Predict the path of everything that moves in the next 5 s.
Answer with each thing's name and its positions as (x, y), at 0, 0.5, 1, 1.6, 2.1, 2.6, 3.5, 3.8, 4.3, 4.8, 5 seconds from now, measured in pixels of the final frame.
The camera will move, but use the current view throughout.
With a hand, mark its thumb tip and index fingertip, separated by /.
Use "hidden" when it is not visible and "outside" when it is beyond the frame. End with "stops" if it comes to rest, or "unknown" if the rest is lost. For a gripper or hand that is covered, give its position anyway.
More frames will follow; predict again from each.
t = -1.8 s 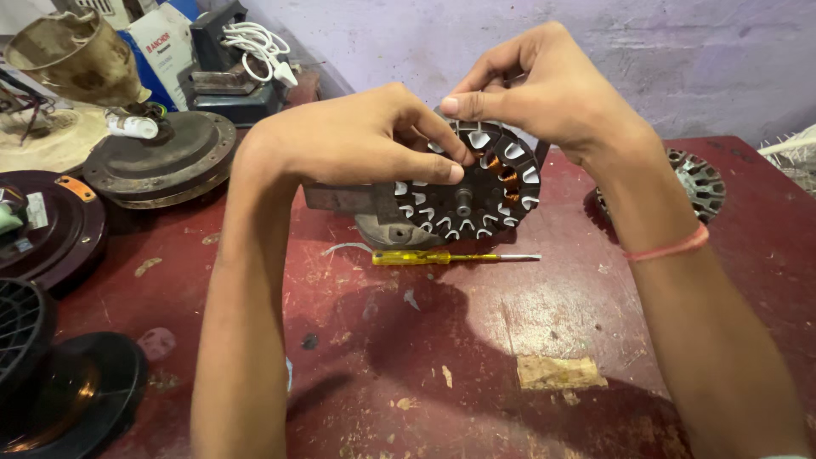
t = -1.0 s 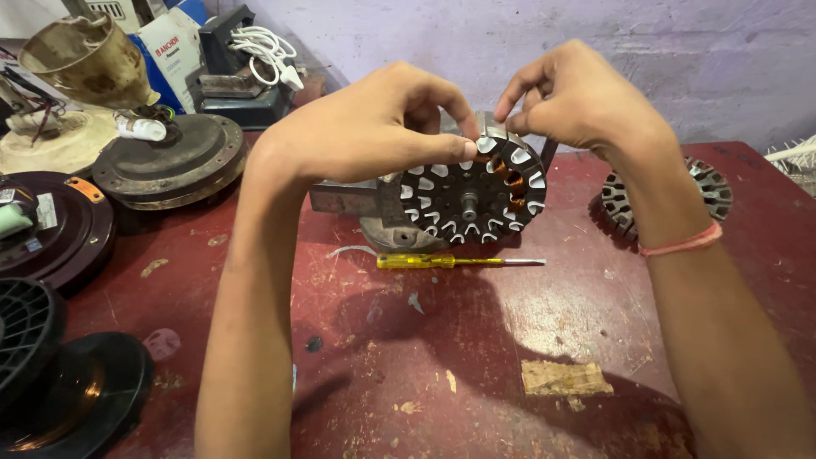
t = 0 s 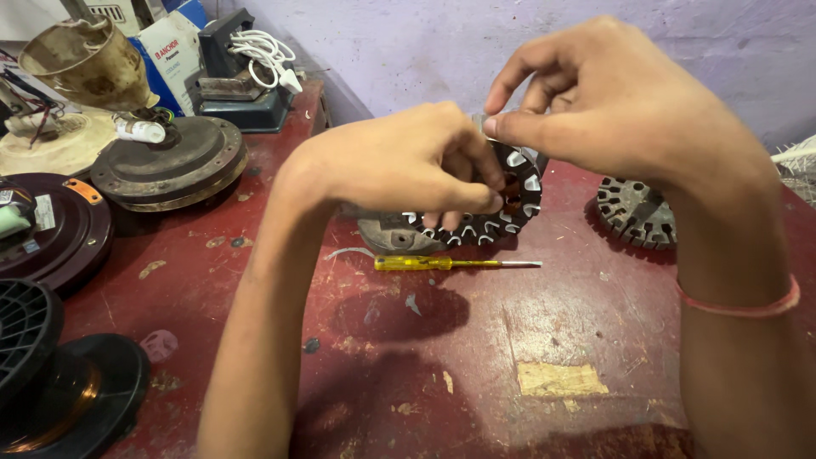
thin copper wire: (491, 143) (467, 157) (463, 133) (474, 138) (500, 132) (521, 121) (503, 171) (513, 157) (497, 123) (501, 150) (498, 166)
left hand: (489, 202)/(494, 200) (456, 196)/(461, 193) (470, 183)/(458, 185) (469, 169)/(455, 173) (475, 160)/(472, 158) (495, 169)/(505, 120) (484, 180)/(488, 167) (497, 142)/(480, 133) (492, 86)/(482, 80) (493, 145)/(472, 103) (482, 161)/(467, 123)
right hand: (512, 131)/(506, 114) (484, 148)/(482, 127) (472, 110)/(474, 91) (506, 127)/(489, 120) (512, 124)/(518, 108) (546, 110)/(547, 101) (533, 159)/(506, 157) (535, 163)/(523, 154) (518, 124)/(511, 118) (526, 153)/(509, 141) (525, 166)/(501, 159)

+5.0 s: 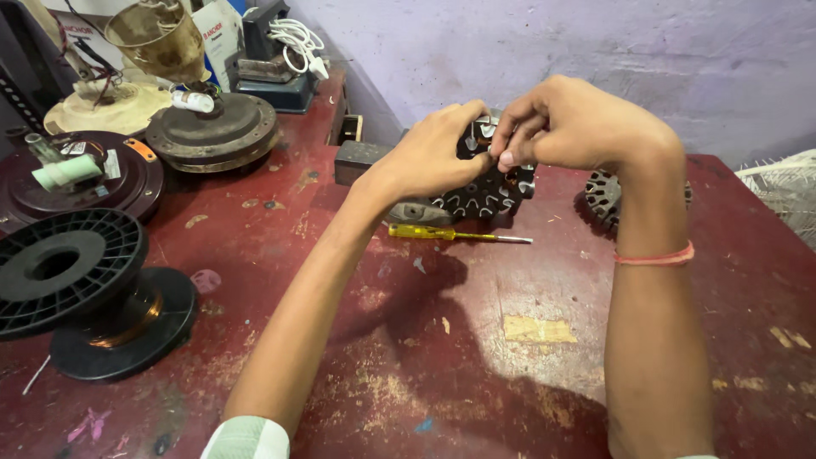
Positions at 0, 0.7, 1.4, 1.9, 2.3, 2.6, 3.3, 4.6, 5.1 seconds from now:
thin copper wire: (497, 158) (490, 166) (484, 145) (477, 123) (482, 126) (497, 134) (517, 131) (512, 151) (521, 143)
left hand: (485, 155)/(476, 127) (487, 175)/(481, 143) (474, 161)/(498, 132) (481, 154)/(466, 131) (475, 155)/(474, 127) (474, 164)/(479, 134) (494, 170)/(504, 133) stops
right hand: (516, 159)/(500, 153) (499, 171)/(493, 160) (501, 140)/(487, 127) (486, 111)/(494, 94) (489, 117)/(497, 101) (501, 127)/(511, 112) (527, 126)/(538, 110) (518, 158)/(523, 143) (528, 145)/(525, 134)

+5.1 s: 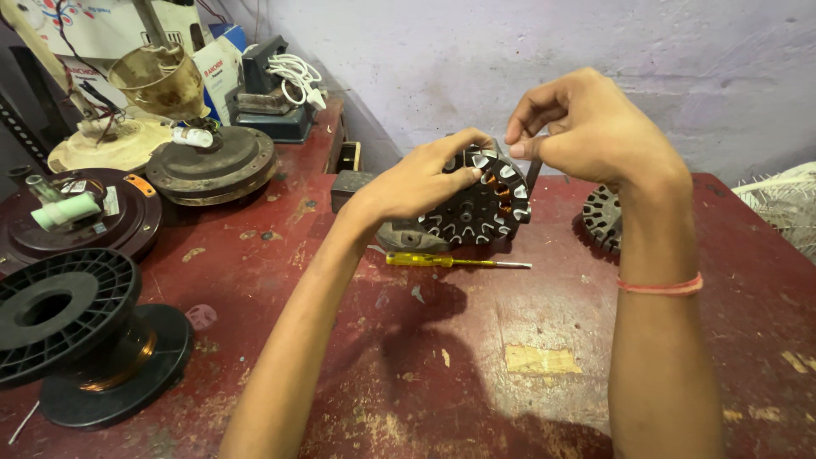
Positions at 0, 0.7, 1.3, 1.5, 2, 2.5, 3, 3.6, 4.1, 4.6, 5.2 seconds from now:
thin copper wire: (509, 152) (517, 127) (520, 129) (519, 129) (506, 131) (495, 170) (483, 191) (469, 189) (464, 180) (463, 179) (462, 167)
left hand: (480, 175)/(488, 141) (478, 171)/(490, 141) (478, 170)/(490, 141) (477, 172)/(488, 144) (477, 171)/(489, 146) (477, 171)/(487, 143) (473, 178)/(487, 150) (485, 211)/(474, 174) (474, 192)/(463, 179) (476, 185)/(463, 173) (477, 170)/(478, 157)
right hand: (515, 154)/(513, 142) (534, 123)/(527, 111) (533, 123)/(541, 109) (533, 121)/(539, 107) (518, 121)/(519, 111) (509, 174)/(504, 165) (512, 187)/(487, 186) (501, 185)/(470, 178) (490, 177)/(468, 162) (492, 178)/(468, 166) (480, 162)/(472, 149)

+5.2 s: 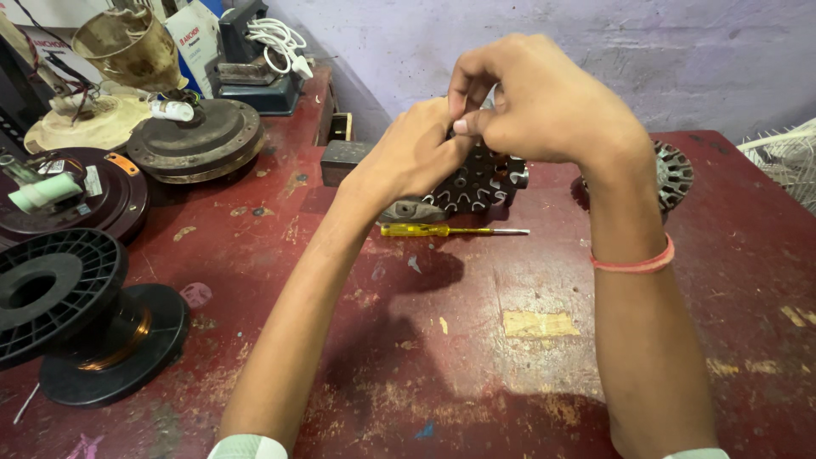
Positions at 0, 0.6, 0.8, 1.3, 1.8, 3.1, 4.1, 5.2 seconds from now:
thin copper wire: (454, 126) (464, 101) (458, 98) (461, 98) (480, 99) (490, 121) (516, 132) (471, 164)
left hand: (470, 131)/(471, 118) (470, 129)/(457, 101) (462, 128)/(455, 99) (469, 131)/(462, 91) (467, 134)/(457, 116) (461, 135)/(471, 110) stops
right hand: (473, 120)/(464, 106) (478, 86)/(478, 77) (469, 84)/(476, 73) (470, 86)/(479, 75) (486, 89)/(499, 77) (505, 120)/(503, 101) (526, 135)/(534, 128) (481, 160)/(465, 156)

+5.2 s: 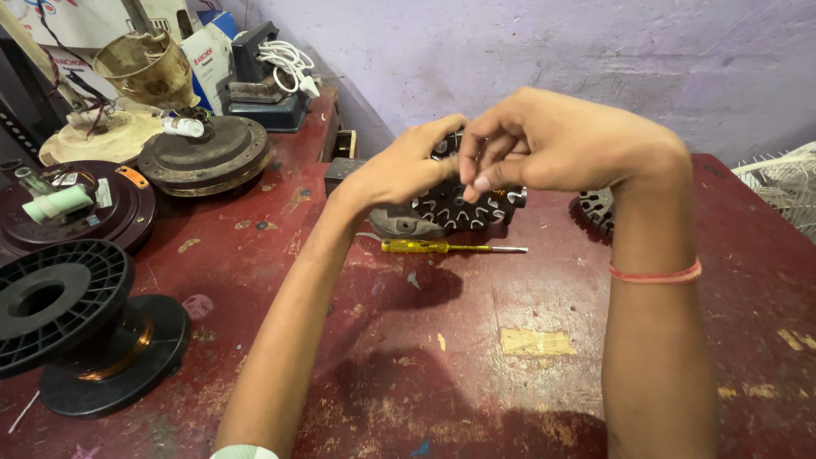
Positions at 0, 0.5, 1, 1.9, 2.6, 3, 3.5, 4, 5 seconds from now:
thin copper wire: (469, 186) (463, 160) (471, 132) (469, 110) (474, 120) (490, 126) (507, 112) (491, 146) (465, 142)
left hand: (469, 162)/(471, 136) (472, 154)/(471, 137) (452, 145)/(451, 138) (465, 155)/(469, 116) (461, 155)/(466, 110) (459, 158)/(470, 113) (462, 161)/(463, 137) (462, 161)/(459, 139) (454, 141)/(448, 140)
right hand: (479, 183)/(464, 178) (477, 157)/(462, 155) (487, 128)/(480, 113) (474, 94)/(473, 86) (482, 114)/(486, 105) (494, 119)/(498, 112) (516, 102)/(523, 91) (520, 135)/(504, 138) (477, 141)/(476, 135)

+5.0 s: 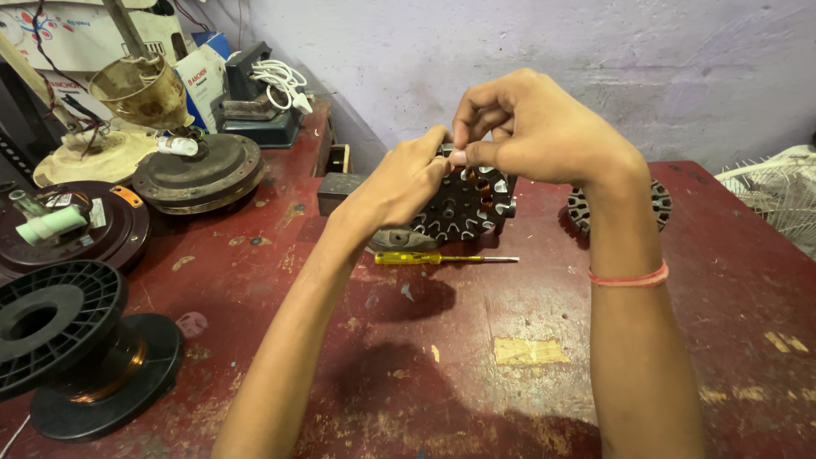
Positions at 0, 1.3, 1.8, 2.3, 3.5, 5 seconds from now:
thin copper wire: (451, 157) (597, 109) (523, 141) (457, 169) (451, 140) (476, 145)
left hand: (442, 155)/(437, 154) (446, 171)/(442, 148) (446, 174)/(442, 149) (449, 176)/(437, 152) (448, 176)/(445, 146) (449, 167)/(444, 154)
right hand: (463, 156)/(462, 150) (602, 101)/(630, 77) (537, 166)/(533, 114) (479, 157)/(457, 146) (467, 131)/(459, 121) (501, 141)/(478, 136)

